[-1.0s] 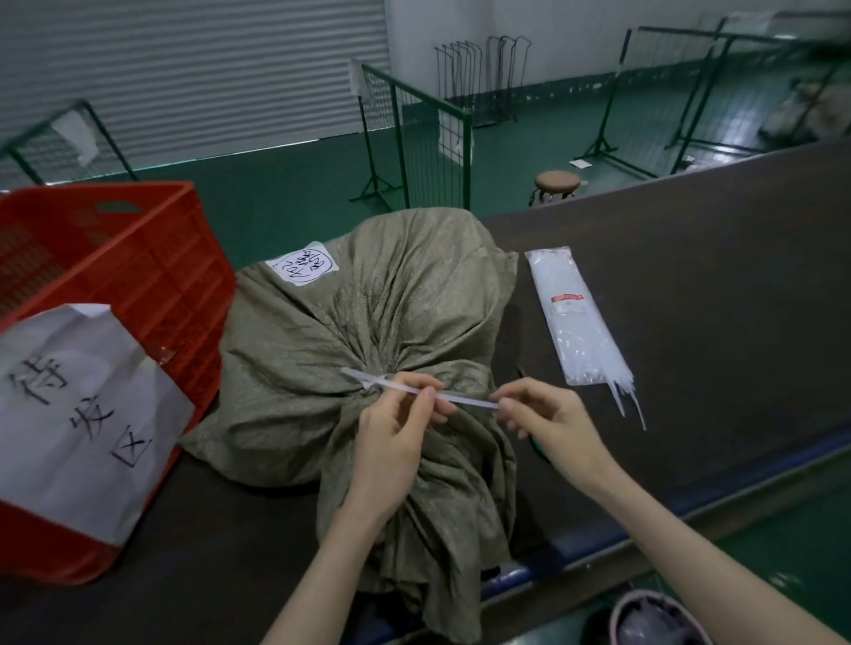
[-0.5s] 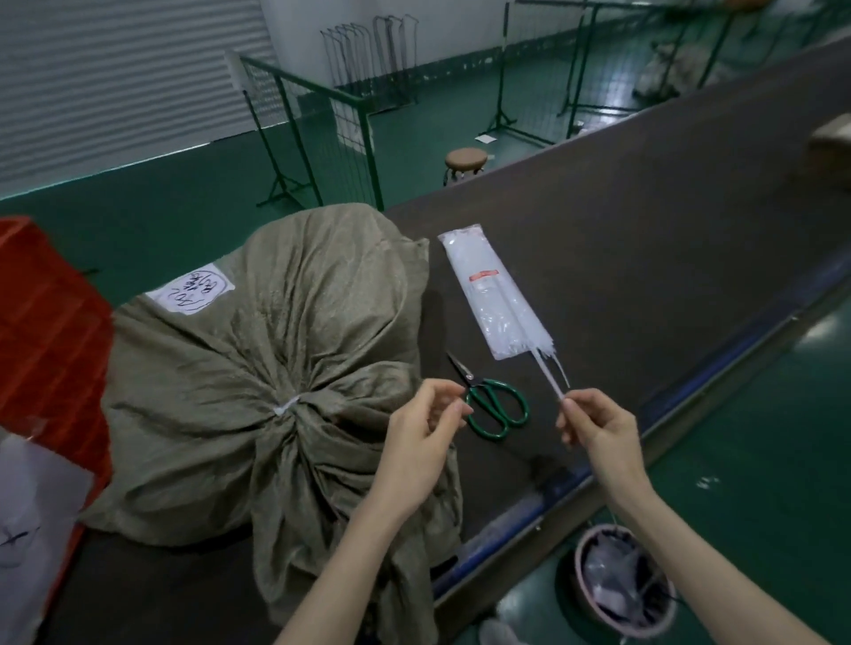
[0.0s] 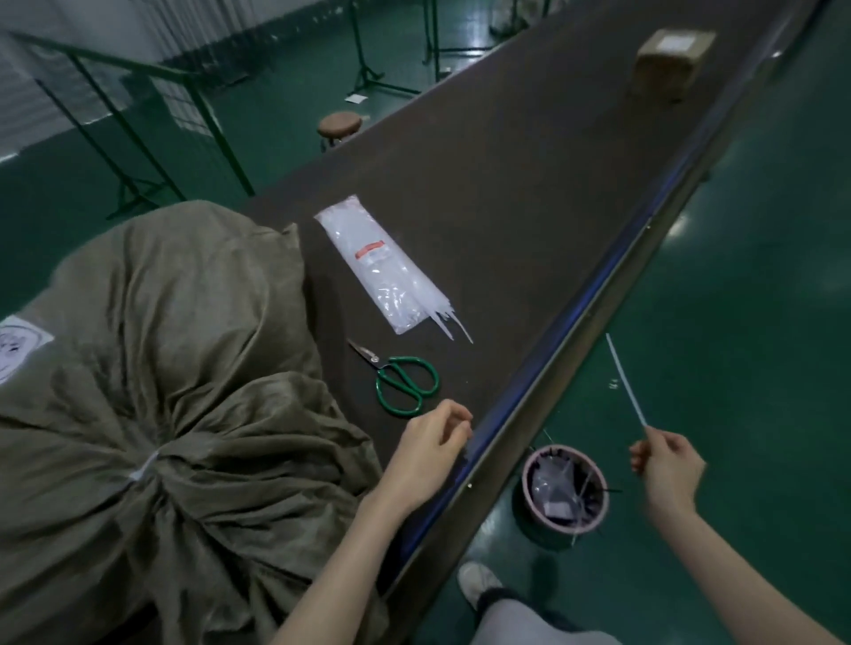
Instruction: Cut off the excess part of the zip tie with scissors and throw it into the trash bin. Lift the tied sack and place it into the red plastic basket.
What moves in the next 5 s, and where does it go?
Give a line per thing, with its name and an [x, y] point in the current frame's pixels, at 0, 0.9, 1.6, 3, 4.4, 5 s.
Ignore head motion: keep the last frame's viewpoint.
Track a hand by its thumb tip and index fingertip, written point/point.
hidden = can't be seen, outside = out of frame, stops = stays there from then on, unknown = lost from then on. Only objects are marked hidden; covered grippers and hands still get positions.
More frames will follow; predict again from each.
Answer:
white zip tie offcut: [629, 387] [618, 453] hidden hidden hidden hidden
tied gray-green woven sack: [153, 432] [153, 432] [153, 432] [187, 413] [195, 401] [9, 291]
left hand: [465, 421]/[471, 422] [487, 415]/[496, 415] [438, 393]/[447, 392] outside outside outside
right hand: [651, 435]/[648, 439] [654, 442]/[664, 456] [557, 387]/[553, 391] [204, 321]/[254, 302] [245, 321]/[275, 296] [155, 217]/[185, 204]

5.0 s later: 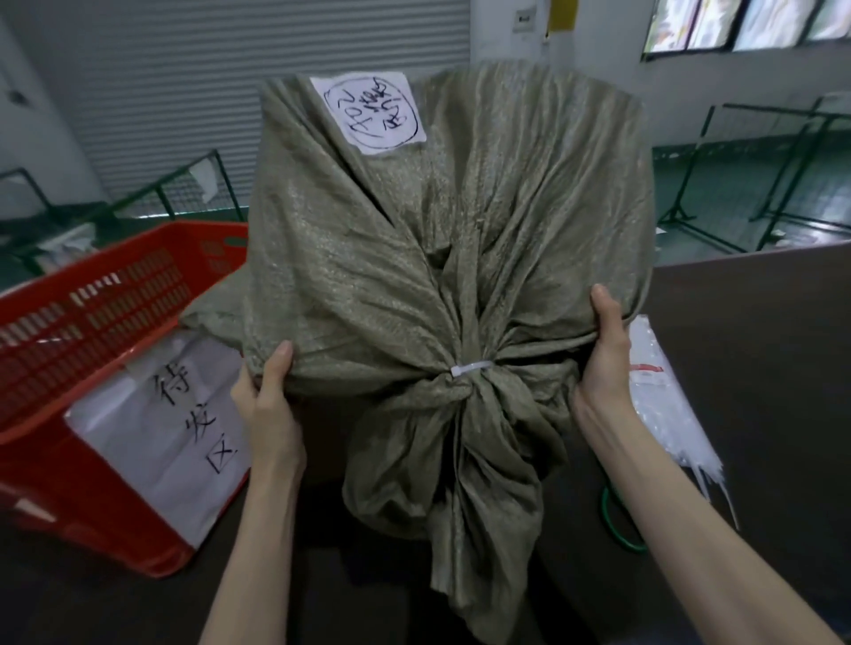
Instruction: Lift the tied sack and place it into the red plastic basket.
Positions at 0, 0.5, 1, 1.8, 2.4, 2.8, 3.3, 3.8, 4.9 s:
tied gray-green woven sack: [452, 286] [349, 186] [154, 174] [165, 316] [169, 317] [168, 317] [129, 323] [102, 327] [110, 323]
left hand: [285, 344]/[277, 325] [171, 304]/[157, 289] outside [79, 337]/[70, 362] [225, 349]/[176, 330] [251, 335]/[270, 337] [207, 284]/[204, 287] [115, 259]/[137, 260] [145, 364]/[139, 368]
right hand: [591, 287]/[586, 282] [504, 174]/[499, 171] [296, 113]/[318, 114] [200, 231]/[215, 235] [274, 290]/[293, 247] [290, 339]/[287, 318] [268, 321]/[292, 264] [143, 305]/[142, 313] [210, 300]/[204, 293]

